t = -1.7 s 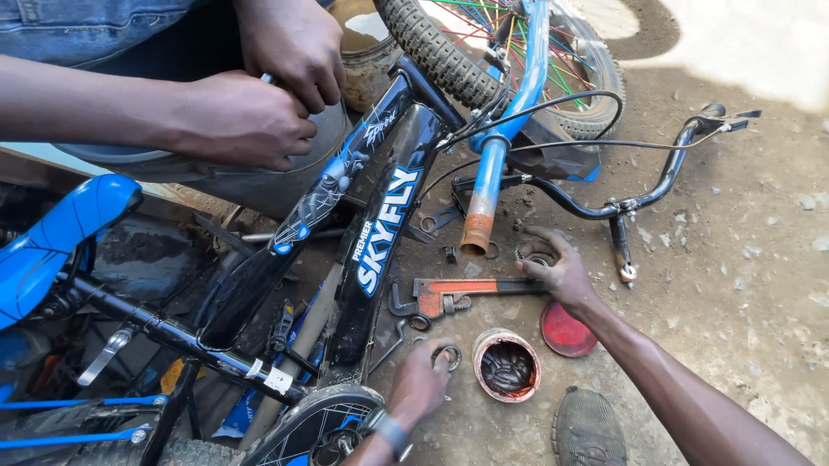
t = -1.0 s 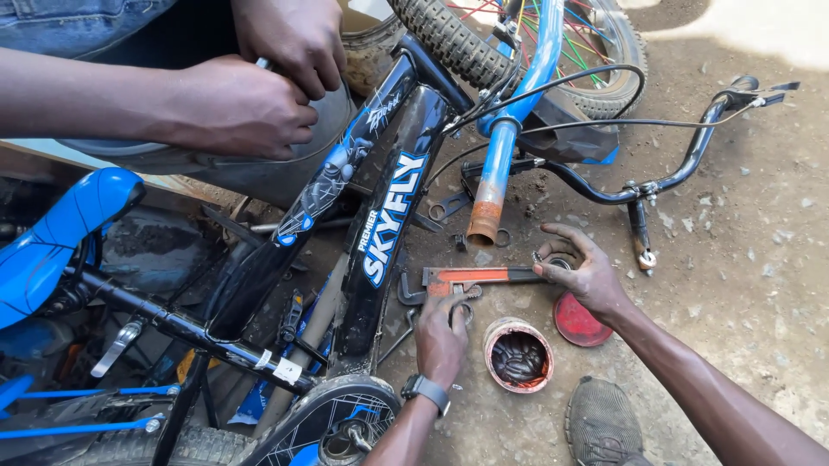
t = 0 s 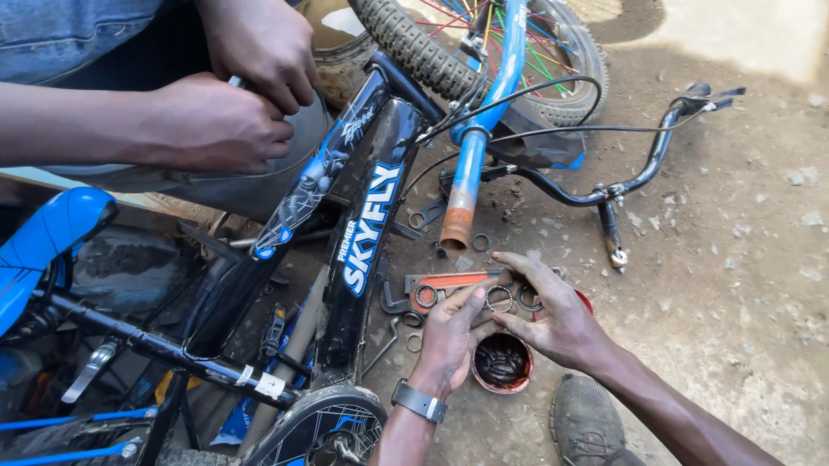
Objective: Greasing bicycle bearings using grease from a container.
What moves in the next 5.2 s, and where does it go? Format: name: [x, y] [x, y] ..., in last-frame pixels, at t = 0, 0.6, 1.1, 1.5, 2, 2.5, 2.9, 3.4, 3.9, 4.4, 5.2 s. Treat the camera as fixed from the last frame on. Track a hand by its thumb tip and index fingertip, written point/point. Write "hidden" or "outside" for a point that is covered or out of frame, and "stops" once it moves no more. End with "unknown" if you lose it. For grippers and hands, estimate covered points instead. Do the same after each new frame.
steel bearing cup ring: [530, 296] [555, 305] [557, 302] [572, 303] [593, 305] [573, 309] [558, 313] [488, 307] [493, 321] [491, 321] [529, 337]
caged ball bearing ring: [499, 299] [518, 301] [515, 329] [539, 330] [574, 331] [535, 325] [505, 320] [467, 315] [469, 325] [466, 327] [498, 340]
left hand: [484, 288]/[499, 276] [507, 291]/[517, 281] [520, 302]/[518, 318] [535, 300]/[558, 300] [563, 302]/[581, 297] [584, 313]/[598, 301] [547, 317]/[547, 295] [486, 318]/[484, 283] [493, 337]/[491, 291] [492, 343]/[486, 294] [532, 359]/[526, 307]
right hand: [495, 317]/[496, 254] [556, 296]/[543, 252] [566, 295]/[553, 256] [577, 294]/[567, 244] [619, 311]/[643, 264] [636, 345]/[646, 291] [581, 340]/[593, 280] [521, 401]/[509, 348] [517, 388]/[511, 345] [520, 397]/[509, 354] [578, 351]/[546, 343]

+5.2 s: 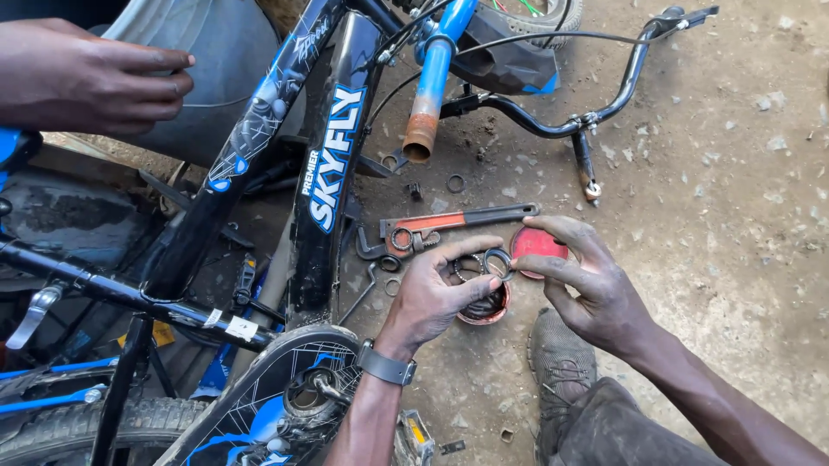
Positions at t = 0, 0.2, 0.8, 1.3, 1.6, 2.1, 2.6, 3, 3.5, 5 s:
steel bearing cup ring: [497, 263] [495, 264] [502, 267] [509, 260] [516, 260] [519, 262] [520, 267] [511, 263] [516, 274] [511, 283]
caged ball bearing ring: [468, 268] [464, 268] [468, 272] [474, 269] [476, 275] [479, 285] [482, 294] [479, 297] stops
left hand: [500, 282]/[494, 234] [498, 278]/[492, 233] [504, 277]/[499, 230] [520, 272]/[508, 231] [518, 270]/[518, 236] [509, 259]/[513, 258] [503, 260]/[513, 272] [499, 259]/[507, 269] [504, 267]/[510, 279] [485, 257]/[506, 266]
right hand: [545, 272]/[514, 265] [546, 273]/[514, 270] [556, 272]/[516, 264] [545, 275]/[537, 225] [515, 278]/[536, 205] [524, 285]/[525, 204] [560, 274]/[532, 247] [561, 274]/[526, 255] [564, 259]/[519, 259] [524, 303]/[505, 209]

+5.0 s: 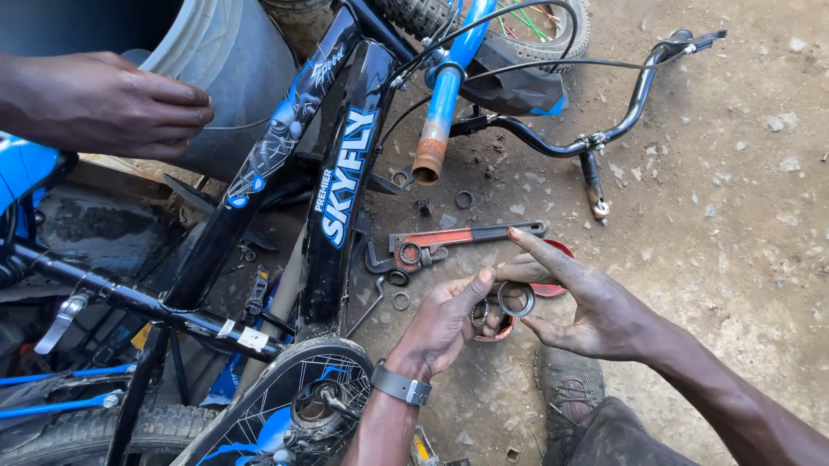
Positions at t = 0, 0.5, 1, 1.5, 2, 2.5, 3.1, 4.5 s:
steel bearing cup ring: [516, 298] [517, 306] [456, 259] [461, 267] [480, 273] [481, 273] [481, 274] [481, 260]
left hand: [490, 271]/[511, 280] [498, 302]/[511, 300] [445, 261]/[448, 256] [452, 267]/[455, 263] [470, 270]/[476, 270] [471, 270]/[478, 274] [473, 270]/[473, 271] [476, 267]/[471, 258]
right hand: [528, 318]/[509, 225] [525, 323]/[510, 229] [484, 356]/[481, 303] [486, 352]/[482, 303] [515, 278]/[489, 263] [537, 274]/[498, 265] [531, 296]/[495, 285] [522, 291]/[482, 265]

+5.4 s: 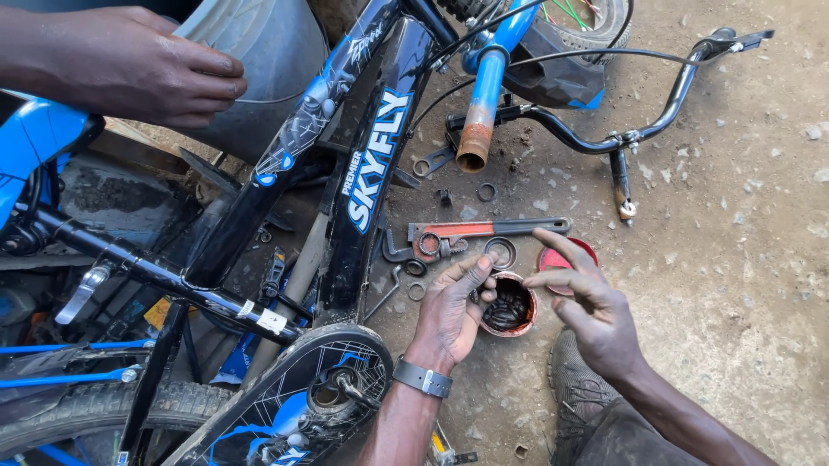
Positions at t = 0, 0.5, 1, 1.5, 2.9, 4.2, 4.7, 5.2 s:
steel bearing cup ring: [499, 254] [488, 259] [485, 265] [487, 259] [498, 264] [520, 286] [519, 277] [519, 277]
left hand: [490, 260]/[493, 256] [477, 260]/[483, 259] [477, 267]/[481, 265] [487, 267]/[483, 267] [498, 272]/[488, 265] [507, 285]/[529, 271] [506, 275]/[520, 260] [511, 273]/[519, 260]
right hand: [554, 301]/[523, 278] [539, 296]/[521, 260] [522, 300]/[510, 252] [539, 300]/[500, 265] [536, 309]/[508, 278] [560, 306]/[542, 241] [562, 294]/[527, 270] [567, 279]/[530, 268]

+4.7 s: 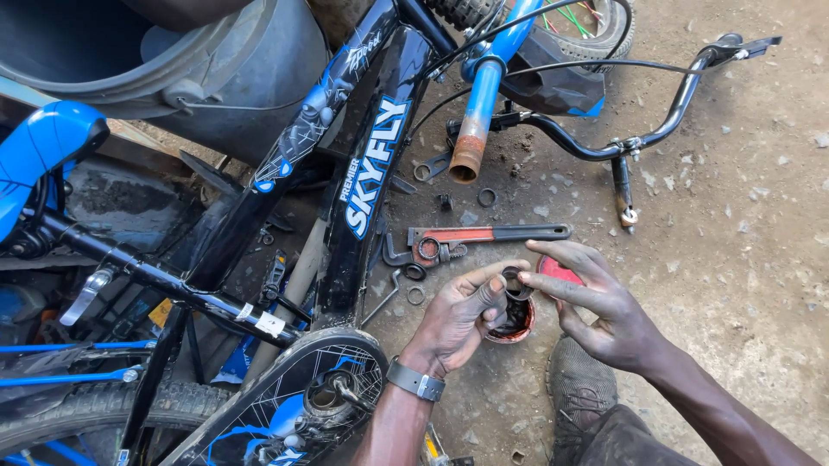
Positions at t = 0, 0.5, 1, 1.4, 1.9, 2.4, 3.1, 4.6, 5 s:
steel bearing cup ring: [516, 282] [516, 283] [511, 269] [505, 263] [500, 264] [493, 267] [489, 263] [466, 264] [447, 270]
left hand: [502, 280]/[518, 265] [507, 279]/[516, 265] [517, 281]/[512, 250] [509, 279]/[499, 241] [497, 277]/[499, 243] [480, 270]/[488, 252] [483, 266]/[489, 247] [463, 264]/[462, 246] [437, 272]/[448, 254]
right hand: [558, 300]/[522, 277] [562, 285]/[525, 274] [548, 303]/[518, 273] [555, 306]/[529, 274] [547, 306]/[509, 281] [555, 300]/[519, 264] [552, 303]/[523, 265] [505, 221]/[503, 191] [487, 201]/[489, 176]

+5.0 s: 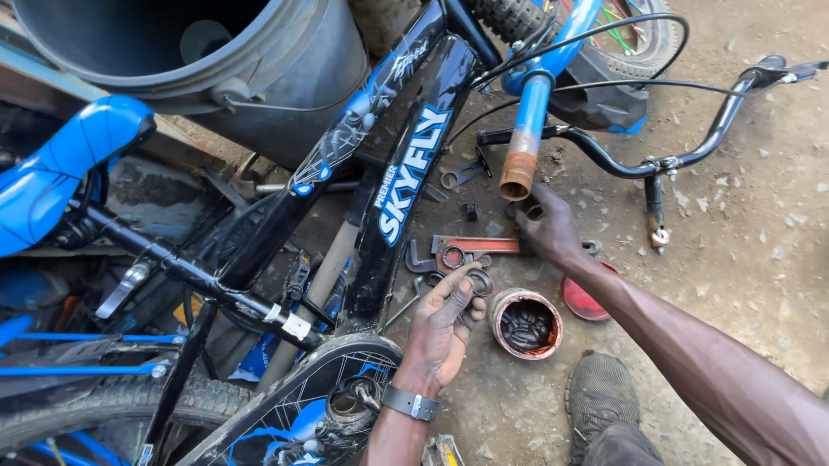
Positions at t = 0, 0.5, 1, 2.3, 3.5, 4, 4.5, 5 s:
steel bearing cup ring: [478, 282] [475, 284] [479, 258] [511, 284] [515, 283] [516, 288] [495, 292] [492, 294]
caged ball bearing ring: [462, 316] [457, 317] [477, 301] [514, 278] [515, 283] [516, 288] [495, 292] [492, 294]
left hand: [470, 284]/[479, 266] [457, 283]/[477, 266] [469, 264]/[484, 250] [487, 282]/[515, 264] [498, 280]/[525, 260] [507, 282]/[527, 274] [494, 282]/[505, 276] [493, 279]/[504, 281]
right hand: [516, 213]/[520, 188] [512, 214]/[523, 188] [478, 322]/[485, 286] [531, 302]/[529, 298] [529, 304]/[538, 261] [533, 296]/[538, 266] [527, 226]/[530, 195] [511, 214]/[515, 185]

